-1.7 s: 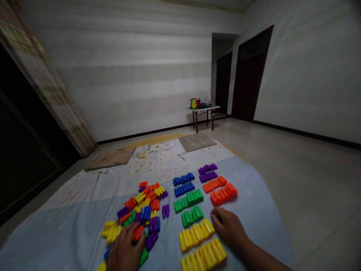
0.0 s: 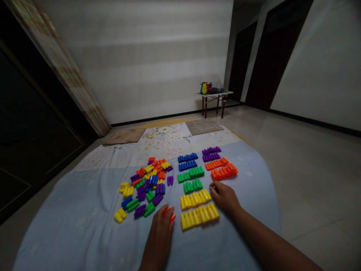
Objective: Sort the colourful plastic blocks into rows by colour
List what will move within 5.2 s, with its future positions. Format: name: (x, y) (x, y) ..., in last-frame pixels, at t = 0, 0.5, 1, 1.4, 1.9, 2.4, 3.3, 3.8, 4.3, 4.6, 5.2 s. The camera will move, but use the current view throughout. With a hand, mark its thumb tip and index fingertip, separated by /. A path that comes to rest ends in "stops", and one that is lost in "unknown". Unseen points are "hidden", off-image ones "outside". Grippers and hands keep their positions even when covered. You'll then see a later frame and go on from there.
orange plastic block: (169, 214) (170, 200) (169, 202) (169, 202) (170, 201) (168, 202) (211, 157) (216, 161) stops
left hand: (170, 224)/(173, 210) (170, 204)/(170, 190) (161, 201)/(164, 191) (158, 203)/(162, 195) (157, 202)/(161, 195) (154, 202)/(158, 194) (156, 200)/(159, 194) (157, 200)/(160, 195) (158, 201)/(160, 195) (159, 202)/(163, 197) (169, 207)/(175, 204)
right hand: (213, 189)/(211, 189) (212, 189)/(210, 190) (212, 189)/(211, 189) (199, 192)/(195, 191) (176, 205)/(166, 199) (167, 210)/(165, 195) (216, 161)/(207, 155) (221, 163)/(213, 159) (221, 164)/(215, 161) (206, 163)/(199, 161) (167, 189)/(157, 189)

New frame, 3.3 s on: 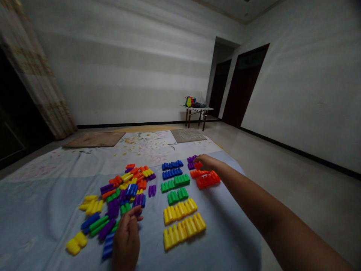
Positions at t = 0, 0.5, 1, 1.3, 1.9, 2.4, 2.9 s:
orange plastic block: (197, 165) (201, 169) stops
purple plastic block: (139, 200) (139, 200) (139, 200) (139, 200) (139, 200) (150, 195) (151, 200)
left hand: (135, 216)/(138, 208) (136, 216)/(140, 209) (137, 216)/(140, 210) (138, 218)/(143, 211) (150, 224)/(157, 220) stops
right hand: (202, 169)/(193, 163) (206, 171)/(198, 167) (206, 172)/(200, 169) (192, 171)/(186, 168) (149, 202)/(135, 203) (147, 205)/(148, 196) (155, 205)/(146, 199)

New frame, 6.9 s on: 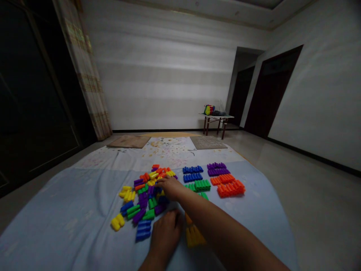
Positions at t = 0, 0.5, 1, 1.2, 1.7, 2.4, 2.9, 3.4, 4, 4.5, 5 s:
blue plastic block: hidden (160, 193) (160, 196) (161, 191) (180, 172) (195, 165) (194, 167) stops
blue plastic block: (143, 230) (143, 230) (143, 230) (143, 230) (143, 230) (143, 230) (143, 230) (143, 230) (143, 230) (140, 233) (160, 196)
right hand: (164, 192)/(154, 188) (162, 194)/(163, 193) (162, 193)/(163, 192) (166, 196)/(156, 192) (183, 177)/(176, 168) (199, 167)/(194, 161) (199, 170)/(193, 166) (194, 168)/(191, 164) (162, 200)/(156, 198) (138, 247)/(142, 226) (157, 201)/(152, 196)

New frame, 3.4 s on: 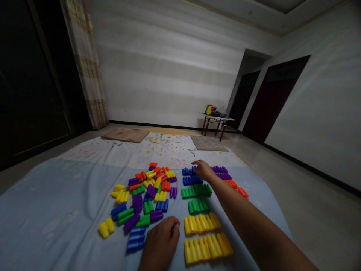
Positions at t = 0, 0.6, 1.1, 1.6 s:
blue plastic block: (136, 239) (136, 239) (132, 242) (158, 201)
right hand: (196, 171)/(192, 165) (159, 205)/(153, 202) (129, 260)/(135, 234) (155, 207)/(149, 201)

